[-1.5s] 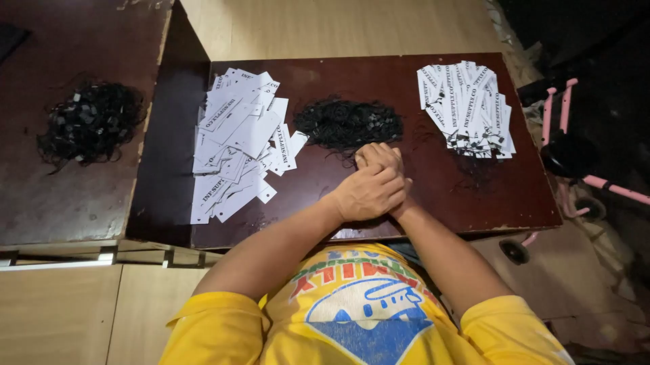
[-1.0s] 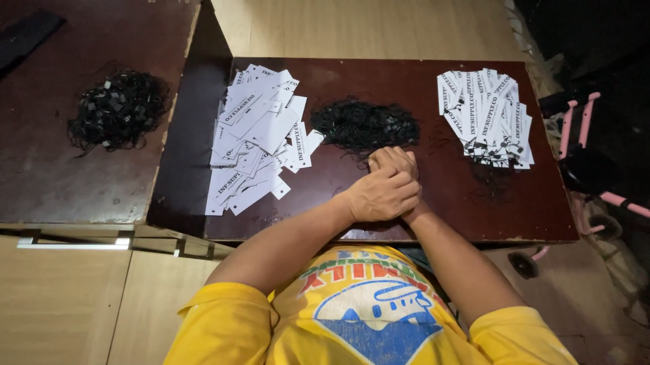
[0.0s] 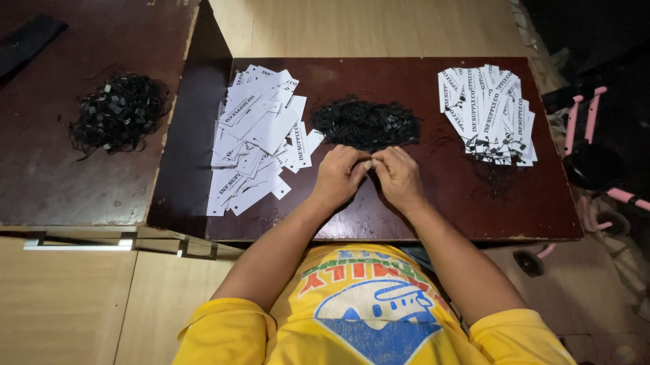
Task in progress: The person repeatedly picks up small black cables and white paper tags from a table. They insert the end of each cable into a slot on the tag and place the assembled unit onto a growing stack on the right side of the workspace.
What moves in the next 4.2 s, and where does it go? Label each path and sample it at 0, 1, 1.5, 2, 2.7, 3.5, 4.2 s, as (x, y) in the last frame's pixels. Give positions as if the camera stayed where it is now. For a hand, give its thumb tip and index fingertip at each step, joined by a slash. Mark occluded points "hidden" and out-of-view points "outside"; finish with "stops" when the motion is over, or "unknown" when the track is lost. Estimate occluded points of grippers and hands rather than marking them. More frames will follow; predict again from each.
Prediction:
white printed paper tag: hidden hidden hidden hidden (293, 119) (316, 125) (322, 138)
thin black tag cord: (371, 160) (366, 161) (366, 168) (353, 176) (318, 142) (328, 125) (333, 132)
left hand: (370, 162)/(369, 158) (365, 160)/(358, 165) (331, 142)/(324, 140) (289, 142)/(281, 140) (294, 132)/(288, 132) (313, 131)/(315, 113) (324, 144)/(329, 124)
right hand: (376, 160)/(374, 161) (370, 166)/(369, 167) (366, 165)/(368, 165) (352, 175)/(356, 176) (319, 142)/(322, 145) (335, 125)/(335, 133) (337, 127)/(338, 134)

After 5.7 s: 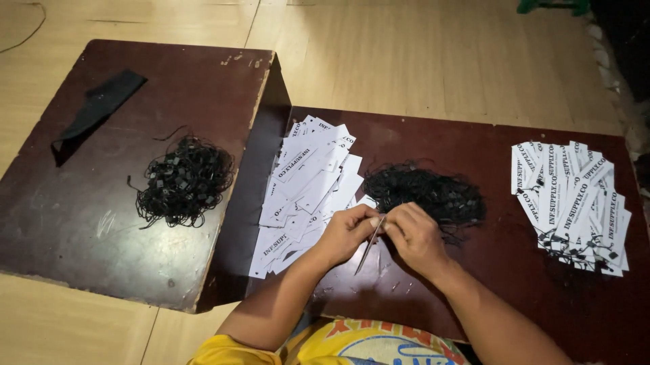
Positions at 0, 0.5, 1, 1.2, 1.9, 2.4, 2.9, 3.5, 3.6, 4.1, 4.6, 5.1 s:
white printed paper tag: (369, 246) (382, 227) (384, 247) (378, 251) (371, 236) (357, 231) (368, 208) (398, 185) (406, 181) (461, 170) (541, 184) (622, 194)
thin black tag cord: (382, 221) (380, 223) (378, 223) (377, 223) (376, 225) (363, 214) (369, 218) (393, 214) (401, 218) (434, 226) (483, 224) (545, 240)
left hand: (377, 220)/(384, 217) (378, 222)/(379, 221) (372, 220)/(375, 226) (370, 219)/(373, 223) (365, 208)/(368, 214) (330, 188)/(329, 193) (335, 191)/(336, 196) (370, 216)/(378, 210) (379, 222)/(386, 217) (409, 241)/(410, 244) (471, 241)/(487, 231) (460, 252)/(471, 241)
right hand: (385, 220)/(388, 228) (384, 222)/(386, 224) (382, 226)/(383, 219) (382, 229)/(375, 215) (378, 227)/(379, 228) (385, 224)/(379, 207) (389, 219)/(391, 208) (415, 200)/(417, 197) (421, 197)/(423, 195) (455, 192)/(455, 191) (504, 208)/(508, 204) (572, 220)/(591, 213)

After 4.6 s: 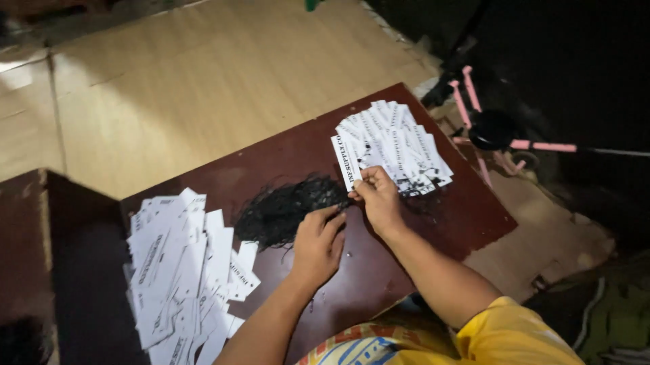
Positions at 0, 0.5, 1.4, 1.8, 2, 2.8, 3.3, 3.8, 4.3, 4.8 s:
white printed paper tag: (347, 162) (393, 143) (395, 139) (395, 139) (395, 139) hidden hidden hidden hidden hidden
thin black tag cord: (351, 204) (396, 190) hidden hidden hidden hidden hidden hidden hidden hidden
left hand: (340, 230)/(344, 215) (342, 242)/(344, 228) (356, 250)/(355, 225) (358, 253)/(355, 230) (356, 253)/(355, 231) (324, 227)/(315, 209) (352, 251)/(345, 232) (340, 238)/(332, 224) (335, 234)/(330, 224) (332, 231)/(333, 215)
right hand: (357, 183)/(358, 178) (402, 165)/(408, 154) (417, 162)/(419, 156) (401, 162)/(399, 158) (364, 183)/(360, 181) (347, 205)/(351, 205) (346, 206)/(347, 204) (340, 207)/(342, 205) (340, 204)/(344, 204) (340, 202)/(339, 203)

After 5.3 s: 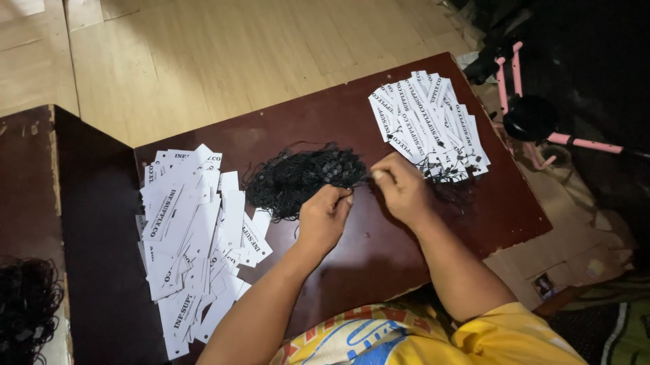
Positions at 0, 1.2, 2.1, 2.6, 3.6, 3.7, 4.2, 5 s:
thin black tag cord: (361, 181) (357, 188) (345, 200) (341, 217) (329, 225) (327, 227) (320, 227) (310, 226)
left hand: (349, 198)/(351, 193) (339, 196)/(343, 195) (342, 200)/(338, 205) (334, 198)/(331, 206) (326, 220)/(319, 225) (323, 224)/(314, 226) (293, 217)/(295, 221) (279, 209)/(282, 213)
right hand: (377, 170)/(372, 172) (376, 177)/(371, 177) (346, 201)/(351, 205) (343, 240)/(349, 239) (332, 243)/(336, 240) (333, 242)/(337, 238) (332, 240)/(335, 237) (330, 246)/(332, 242)

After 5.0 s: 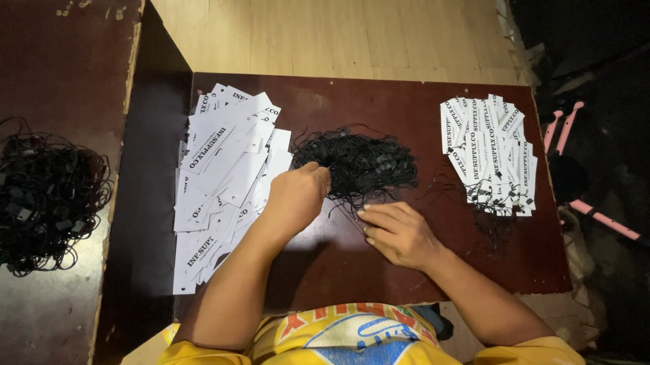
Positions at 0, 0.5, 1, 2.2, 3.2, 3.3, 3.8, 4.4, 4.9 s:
white printed paper tag: hidden hidden hidden hidden hidden hidden hidden (262, 143) (267, 166)
thin black tag cord: (348, 211) (356, 203) (364, 201) (361, 215) (355, 209) (342, 212) (313, 208) (303, 216) (303, 212)
left hand: (322, 184)/(322, 188) (319, 185)/(321, 188) (354, 202)/(355, 193) (361, 209)/(363, 202) (349, 210)/(351, 200) (331, 193)/(326, 182) (253, 166)/(234, 160) (275, 181)/(265, 170) (268, 177)/(284, 159)
right hand: (365, 237)/(366, 233) (371, 220)/(373, 216) (372, 224)/(370, 206) (362, 211)/(367, 217) (356, 213)/(359, 219) (347, 217)/(351, 222) (315, 213)/(318, 216) (307, 220)/(309, 222) (311, 219)/(312, 221)

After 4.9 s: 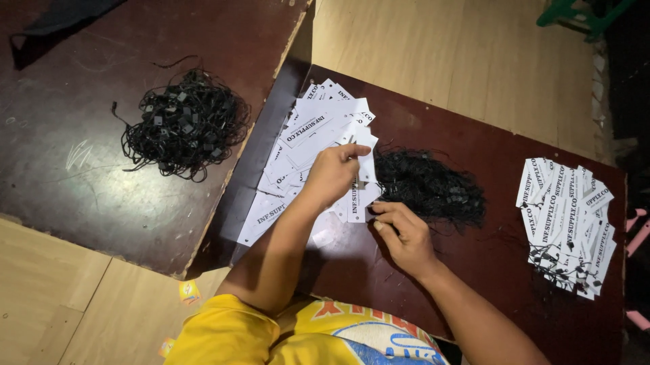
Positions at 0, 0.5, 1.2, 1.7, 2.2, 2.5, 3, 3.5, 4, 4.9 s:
white printed paper tag: (354, 160) (371, 167) (397, 203) (397, 207) (395, 209) (383, 219) (383, 228) (396, 198) (411, 182) (448, 166)
thin black tag cord: (371, 212) (376, 211) (397, 215) (406, 214) (404, 215) (401, 213) (404, 217) (405, 223) (400, 213) (418, 216)
left hand: (353, 170)/(370, 160) (375, 165)/(365, 166) (395, 203)/(409, 193) (396, 213)/(409, 201) (394, 215)/(406, 205) (398, 206)/(401, 209) (403, 203)/(402, 209) (408, 202)/(405, 211) (386, 176)/(386, 180) (398, 214)/(394, 214)
right hand: (376, 220)/(376, 222) (381, 218)/(380, 219) (402, 212)/(402, 215) (413, 206)/(413, 212) (410, 207)/(411, 212) (403, 210)/(405, 219) (406, 215)/(412, 200) (416, 212)/(422, 211) (422, 204)/(422, 202) (452, 191)/(457, 191)

